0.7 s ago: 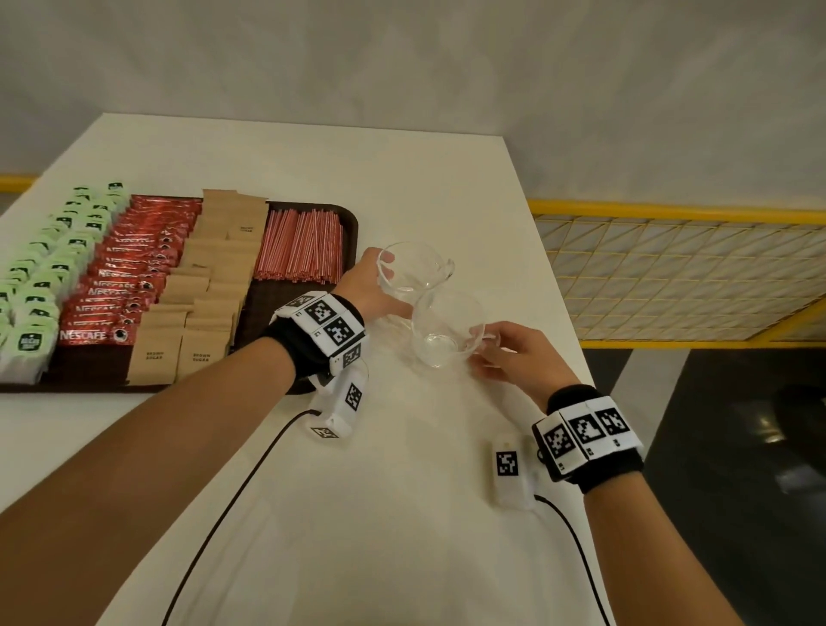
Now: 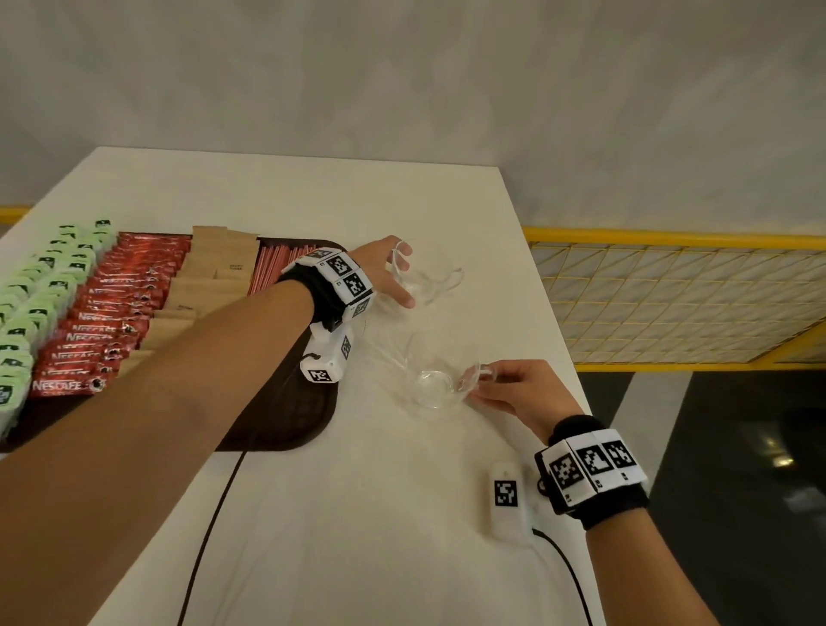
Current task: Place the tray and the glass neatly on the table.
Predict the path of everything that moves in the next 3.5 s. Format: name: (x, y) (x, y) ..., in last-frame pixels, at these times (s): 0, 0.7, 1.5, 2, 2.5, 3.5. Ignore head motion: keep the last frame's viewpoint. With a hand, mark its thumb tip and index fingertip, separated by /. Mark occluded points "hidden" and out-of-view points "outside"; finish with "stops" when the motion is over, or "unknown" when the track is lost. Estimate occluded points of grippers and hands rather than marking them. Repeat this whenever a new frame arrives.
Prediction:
clear glass cup with handle: (440, 369) (417, 346) (422, 335) stops
right hand: (473, 392)/(469, 386) (450, 363)/(448, 356) (451, 354)/(452, 348) (449, 356)/(458, 354) (451, 359)/(452, 359) (449, 365)/(446, 348)

